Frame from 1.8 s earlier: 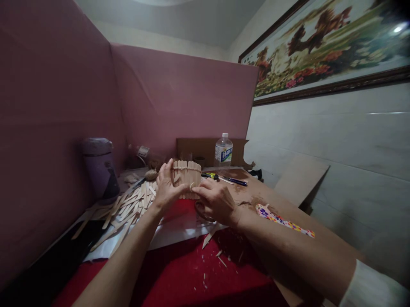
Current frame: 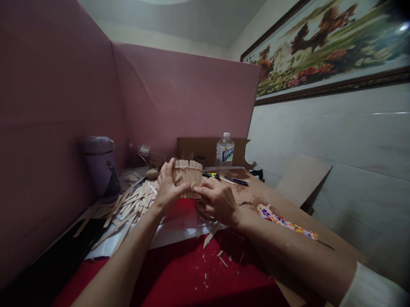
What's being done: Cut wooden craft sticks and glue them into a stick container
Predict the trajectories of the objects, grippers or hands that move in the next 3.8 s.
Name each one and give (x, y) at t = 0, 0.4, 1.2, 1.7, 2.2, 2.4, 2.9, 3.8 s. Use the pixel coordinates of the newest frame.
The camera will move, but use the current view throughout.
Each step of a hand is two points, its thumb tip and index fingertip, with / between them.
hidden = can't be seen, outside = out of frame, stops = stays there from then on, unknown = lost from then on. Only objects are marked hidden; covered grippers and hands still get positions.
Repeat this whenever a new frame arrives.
right hand: (201, 200)/(192, 189) (202, 191)/(204, 191) (201, 198)/(191, 190) stops

